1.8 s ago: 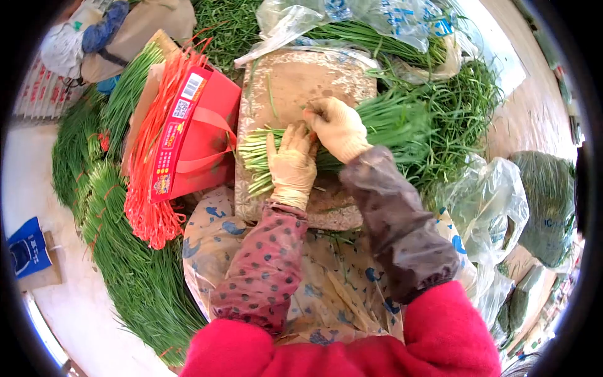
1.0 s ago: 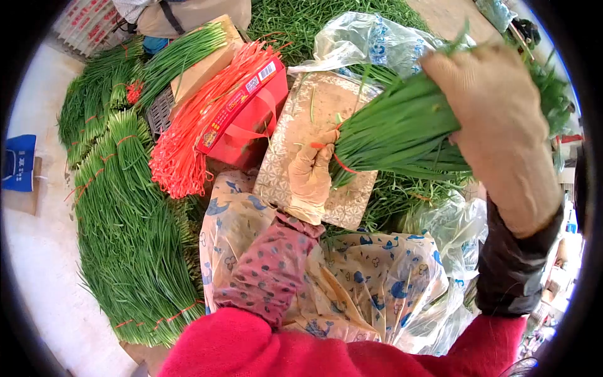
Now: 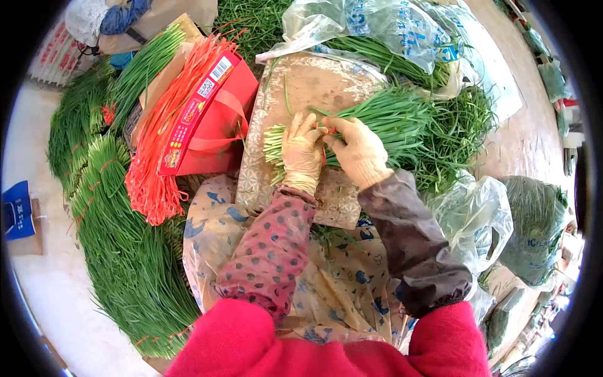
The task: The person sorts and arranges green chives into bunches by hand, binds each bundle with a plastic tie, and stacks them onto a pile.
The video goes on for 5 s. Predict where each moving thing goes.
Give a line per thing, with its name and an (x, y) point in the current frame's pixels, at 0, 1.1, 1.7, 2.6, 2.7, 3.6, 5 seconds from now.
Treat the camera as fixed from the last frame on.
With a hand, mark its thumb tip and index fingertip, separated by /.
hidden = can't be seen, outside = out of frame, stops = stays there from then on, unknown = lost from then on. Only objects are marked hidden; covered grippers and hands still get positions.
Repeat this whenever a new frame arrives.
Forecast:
chive bundle with red tie: (363, 130) (355, 127) (364, 127) (421, 118) (402, 137) (181, 308) (128, 275)
left hand: (324, 138)/(322, 130) (316, 134)/(310, 109) (322, 142)/(320, 125) (197, 268)/(213, 219) (183, 308)/(171, 247) (153, 327)/(146, 303) (121, 277)/(130, 279)
right hand: (334, 138)/(333, 130) (316, 146)/(317, 138) (339, 196)/(333, 193) (441, 165)/(464, 109) (409, 190)/(432, 123) (150, 344)/(141, 333) (176, 257)/(182, 247)

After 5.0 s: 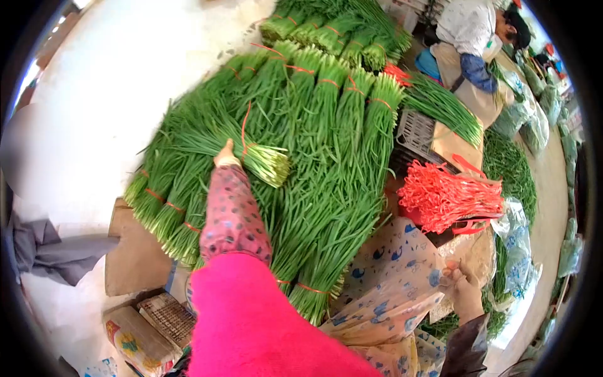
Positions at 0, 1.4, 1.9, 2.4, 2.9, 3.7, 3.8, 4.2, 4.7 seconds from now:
chive bundle with red tie: (231, 146) (283, 150) stops
left hand: (231, 139)/(226, 151) (253, 121)/(251, 105) (467, 258)/(481, 247) (497, 298)/(497, 291) (496, 284)/(490, 281) (498, 280)/(496, 281) (498, 279)/(496, 279) (494, 279)/(490, 277) (489, 282)/(488, 278)
right hand: (457, 268)/(451, 263) (463, 344)/(461, 337) (475, 358)/(475, 354) (500, 302)/(501, 297) (496, 295)/(502, 296) (488, 316)/(487, 309) (497, 317)/(494, 314) (498, 291)/(487, 291) (490, 298)/(489, 294)

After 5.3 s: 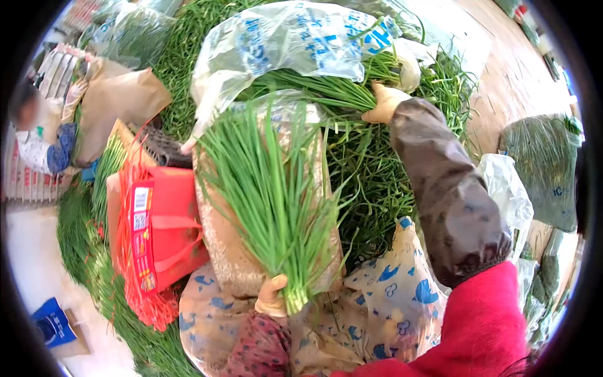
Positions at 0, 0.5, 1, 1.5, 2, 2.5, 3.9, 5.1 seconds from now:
bunch of green chives: (273, 203) (286, 283) (159, 259) (209, 270) (236, 288) outside outside (276, 374)
left hand: (278, 274)/(299, 267) (300, 352)/(318, 317) (282, 376)/(247, 331) (219, 287)/(227, 237) outside/(267, 363) outside outside outside
right hand: (370, 115)/(376, 85) (326, 325)/(307, 292) outside/(209, 333) (215, 329)/(178, 288) (229, 349)/(221, 322) outside (352, 350)/(339, 351) (329, 367)/(314, 352)

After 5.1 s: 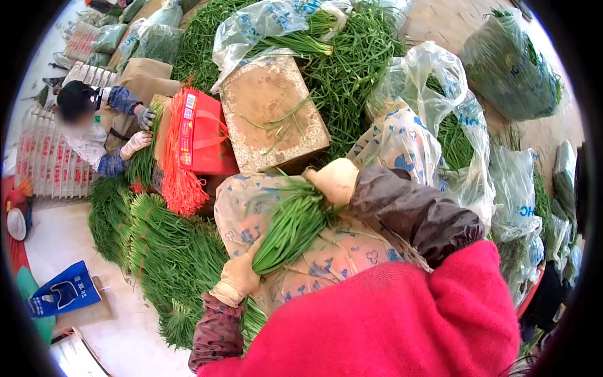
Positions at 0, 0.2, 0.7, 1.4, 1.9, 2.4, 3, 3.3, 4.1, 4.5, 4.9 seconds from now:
bunch of green chives: (287, 231) (284, 222) (252, 209) (264, 221) (273, 224) (273, 227) (264, 204) (251, 204) (257, 223) (247, 220) (240, 217)
left hand: (258, 271)/(261, 236) (262, 264)/(256, 235) (250, 252)/(234, 228) (239, 262)/(242, 227) (237, 255)/(252, 224) (230, 258)/(247, 227) (251, 242)/(236, 207) (247, 244)/(234, 221) (264, 272)/(263, 254) (261, 269)/(266, 254) (254, 263)/(263, 249)
right hand: (328, 192)/(311, 176) (324, 162)/(322, 157) (315, 141)/(321, 126) (331, 135)/(341, 127) (338, 153)/(336, 147) (320, 152)/(315, 150) (292, 293)/(282, 292) (316, 177)/(306, 166) (340, 107)/(336, 93) (307, 104)/(304, 100) (301, 137)/(296, 129)

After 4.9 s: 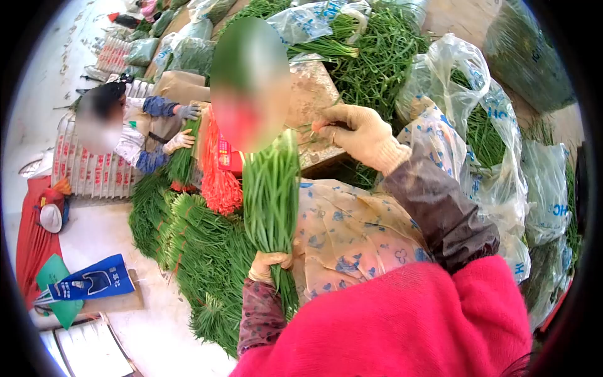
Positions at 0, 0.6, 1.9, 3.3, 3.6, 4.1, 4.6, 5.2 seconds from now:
bunch of green chives: (272, 212) (272, 213) (295, 198) (328, 248) (337, 231) (290, 53) (298, 157) (263, 180)
left hand: (283, 255)/(293, 244) (284, 260)/(298, 246) (305, 259)/(309, 232) (310, 210)/(304, 192) (341, 204)/(343, 189) (344, 223)/(347, 206) (320, 184)/(257, 121) (239, 177)/(237, 152)
right hand: (323, 133)/(318, 127) (318, 82)/(322, 80) (349, 132)/(306, 115) (368, 179)/(361, 180) (367, 166)/(359, 166) (312, 4)/(321, 5) (254, 130)/(257, 121) (283, 198)/(276, 132)

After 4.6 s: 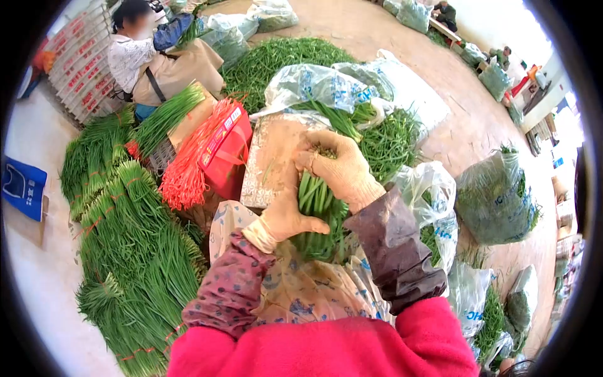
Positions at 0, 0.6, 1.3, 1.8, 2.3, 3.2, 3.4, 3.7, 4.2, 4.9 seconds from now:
bunch of green chives: (320, 203) (277, 204) (286, 207) (275, 214) (296, 221) (307, 182) (344, 186) (363, 156) (332, 145) (340, 137)
red plastic tie: hidden hidden hidden hidden hidden (159, 174) (180, 191) (216, 199) (298, 165) (285, 153)
left hand: (331, 232)/(295, 153) (267, 191)/(271, 167) (280, 184)/(271, 164) (228, 177)/(217, 161) (204, 196)/(200, 198) (143, 189)/(141, 182) (142, 205)/(142, 202) (193, 177)/(195, 180) (292, 125)/(296, 125) (281, 113)/(283, 112)
right hand: (300, 160)/(301, 154) (287, 228)/(302, 171) (281, 237)/(283, 195) (281, 246)/(270, 230) (300, 245)/(294, 215) (321, 189)/(308, 176) (344, 197)/(323, 182) (373, 172)/(363, 142) (333, 154)/(326, 134) (347, 151)/(345, 130)

